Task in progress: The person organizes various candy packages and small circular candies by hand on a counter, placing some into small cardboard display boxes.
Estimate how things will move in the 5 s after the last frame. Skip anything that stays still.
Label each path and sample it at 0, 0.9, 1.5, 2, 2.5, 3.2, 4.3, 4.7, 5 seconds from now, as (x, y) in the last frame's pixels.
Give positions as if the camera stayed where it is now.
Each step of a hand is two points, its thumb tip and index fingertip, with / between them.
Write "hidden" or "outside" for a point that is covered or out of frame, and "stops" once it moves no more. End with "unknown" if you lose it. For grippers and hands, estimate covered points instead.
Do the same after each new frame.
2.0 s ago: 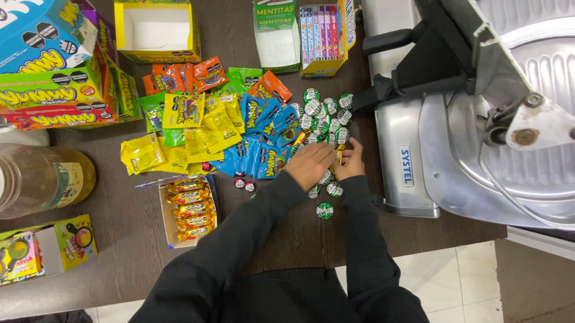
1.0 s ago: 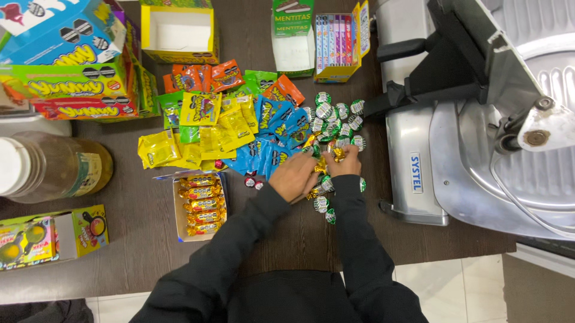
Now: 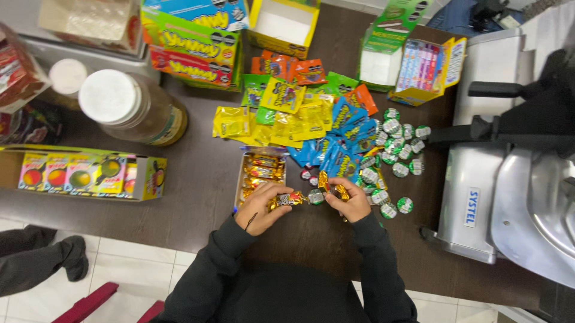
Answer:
gold-wrapped chocolate: (287, 199) (265, 197) (270, 197) hidden hidden hidden hidden hidden hidden
gold-wrapped chocolate: (342, 193) (303, 199) (291, 203) (260, 206) (270, 188) (271, 181) (270, 177) (265, 176) (265, 176)
gold-wrapped chocolate: (323, 181) (286, 187) (266, 210) hidden hidden hidden hidden hidden hidden
left hand: (288, 207)/(292, 190) (260, 200)/(261, 192) (262, 201)/(261, 195) (242, 198)/(245, 199) (269, 208)/(266, 182) (261, 177)/(267, 178) (265, 174)/(262, 169) (298, 207)/(295, 205) (346, 228)/(350, 213)
right hand: (327, 196)/(329, 181) (288, 203)/(291, 188) (275, 209)/(279, 192) (259, 212)/(258, 200) (283, 184)/(285, 173) (277, 183)/(284, 174) (280, 180)/(286, 178) (330, 201)/(336, 201) (388, 203)/(387, 193)

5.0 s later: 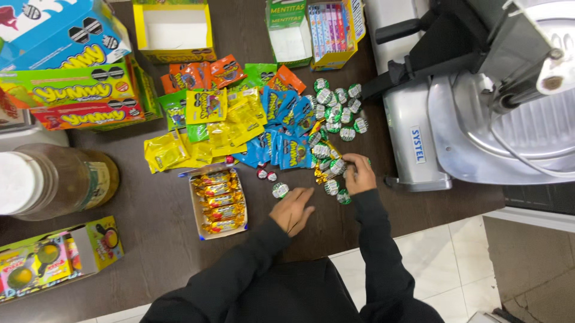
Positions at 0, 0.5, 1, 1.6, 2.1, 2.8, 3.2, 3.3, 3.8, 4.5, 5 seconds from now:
gold-wrapped chocolate: (322, 176) (312, 174) (325, 178) (317, 180) (295, 198) (201, 224) (202, 218) (204, 214) (224, 199) hidden hidden
gold-wrapped chocolate: (332, 153) (330, 153) (336, 153) (355, 164) (324, 175) (274, 187) (242, 188) (238, 188) (260, 180) (228, 220) (217, 219)
gold-wrapped chocolate: hidden hidden hidden hidden (302, 179) (232, 202) (199, 200) stops
left hand: (313, 205)/(312, 190) (324, 181)/(322, 169) (323, 184)/(318, 177) (319, 192)/(305, 182) (296, 213)/(282, 196) (199, 213)/(192, 207) (208, 223)/(201, 205) (210, 220)/(206, 205) (228, 208)/(222, 203) (216, 232)/(207, 211) (210, 232)/(206, 213)
right hand: (345, 166)/(341, 156) (325, 162)/(331, 146) (332, 161)/(339, 150) (337, 165)/(346, 166) (300, 180)/(310, 177) (253, 200)/(270, 190) (228, 193)/(239, 190) (228, 190)/(237, 188) (241, 186)/(256, 180) (234, 217)/(224, 209) (238, 221)/(235, 195)

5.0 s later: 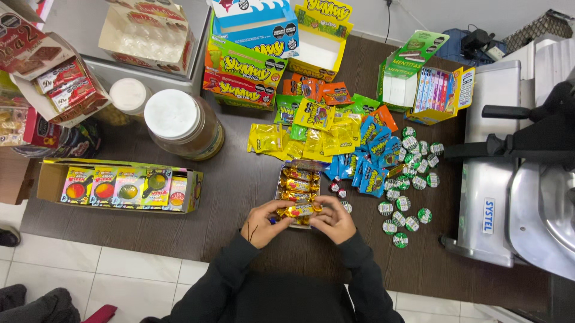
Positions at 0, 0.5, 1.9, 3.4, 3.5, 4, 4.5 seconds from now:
blue Dos Corazones display box: (298, 195) (298, 195) (298, 195) (296, 197) (291, 196) (235, 182) (228, 184)
gold-wrapped chocolate: (395, 170) (395, 170) (395, 182) hidden hidden hidden hidden
left hand: (292, 220)/(295, 202) (287, 211)/(290, 203) (301, 215)/(303, 213) (283, 202)/(275, 182) (277, 201)/(271, 182) (234, 196)/(221, 176) (310, 195)/(311, 181)
right hand: (310, 221)/(315, 198) (303, 215)/(306, 205) (399, 186)/(401, 180) (306, 202)/(314, 190) (301, 201)/(307, 189) (252, 187)/(259, 173) (323, 192)/(322, 186)

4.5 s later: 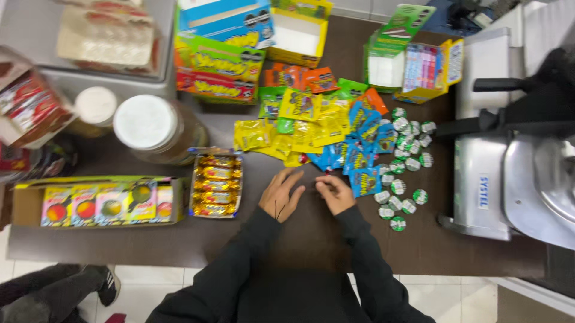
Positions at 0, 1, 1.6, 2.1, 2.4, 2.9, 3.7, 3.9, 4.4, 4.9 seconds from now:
blue Yummy gummy packet: (385, 139) (379, 144) (379, 137) (428, 141) (415, 156) (408, 162) (405, 160) (405, 156) (402, 163) (402, 163)
blue Yummy gummy packet: (364, 121) (364, 121) (364, 121) (357, 124) (343, 115) (308, 108) stops
blue Yummy gummy packet: (365, 181) (374, 197) stops
yellow Yummy gummy packet: (300, 105) (300, 105) (287, 93) (275, 89) stops
left hand: (304, 188)/(303, 174) (365, 165)/(367, 154) (333, 153)/(341, 135) (356, 142)/(366, 114) (345, 118)/(344, 100) (356, 129)/(362, 110) (344, 177)/(341, 169) (314, 187)/(311, 183) (235, 210)/(219, 203) (222, 216)/(204, 202)
right hand: (317, 183)/(316, 176) (370, 169)/(380, 156) (371, 144)/(386, 133) (424, 141)/(434, 134) (413, 150)/(416, 140) (406, 157)/(407, 155) (403, 159)/(421, 147) (398, 162)/(426, 142) (285, 166)/(283, 151) (256, 165)/(247, 143)

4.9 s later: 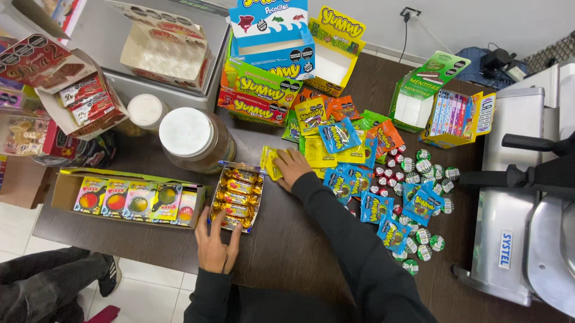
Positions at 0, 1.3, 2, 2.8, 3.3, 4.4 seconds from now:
blue Dos Corazones display box: (237, 196) (344, 157) (385, 72) (378, 86) stops
green Mentitas display box: (413, 104) (413, 104) (413, 104) (409, 107) (407, 150) (313, 212)
left hand: (241, 227)/(226, 211) (331, 172)/(317, 146) (376, 73)/(368, 61) (368, 114)/(359, 99) (303, 185)/(305, 173) (311, 188)/(307, 187)
right hand: (278, 182)/(273, 159) (355, 176)/(359, 162) (391, 94)/(398, 77) (397, 130)/(397, 124) (391, 186)/(386, 180) (327, 198)/(331, 192)

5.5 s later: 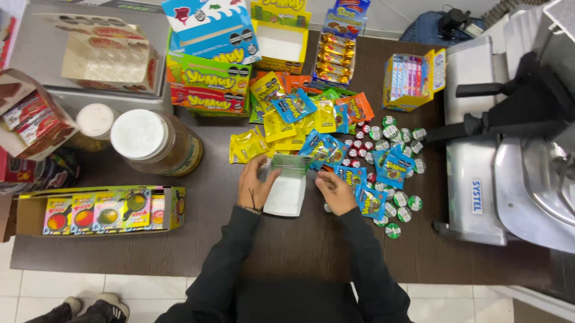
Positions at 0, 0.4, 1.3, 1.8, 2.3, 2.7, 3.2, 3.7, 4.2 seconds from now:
round green-and-white candy: hidden (329, 205) (290, 179) (294, 174) stops
round green-and-white candy: (393, 231) (393, 231) (393, 231) (393, 231) (391, 230) (389, 230) (335, 204) (283, 180) (286, 175)
left hand: (279, 171)/(265, 159) (279, 173)/(269, 175) (276, 163)/(276, 160) (275, 162)/(272, 156) (277, 161)/(274, 157) (279, 163)/(277, 162) (280, 163)/(277, 159) (280, 164)/(280, 158) (283, 168)/(281, 155)
right hand: (316, 181)/(318, 174) (335, 210)/(335, 199) (292, 185)/(295, 179) (297, 186)/(296, 180) (363, 207)/(366, 201) (377, 234)/(396, 225) (327, 211)/(337, 195) (284, 187)/(288, 183) (296, 187)/(295, 182)

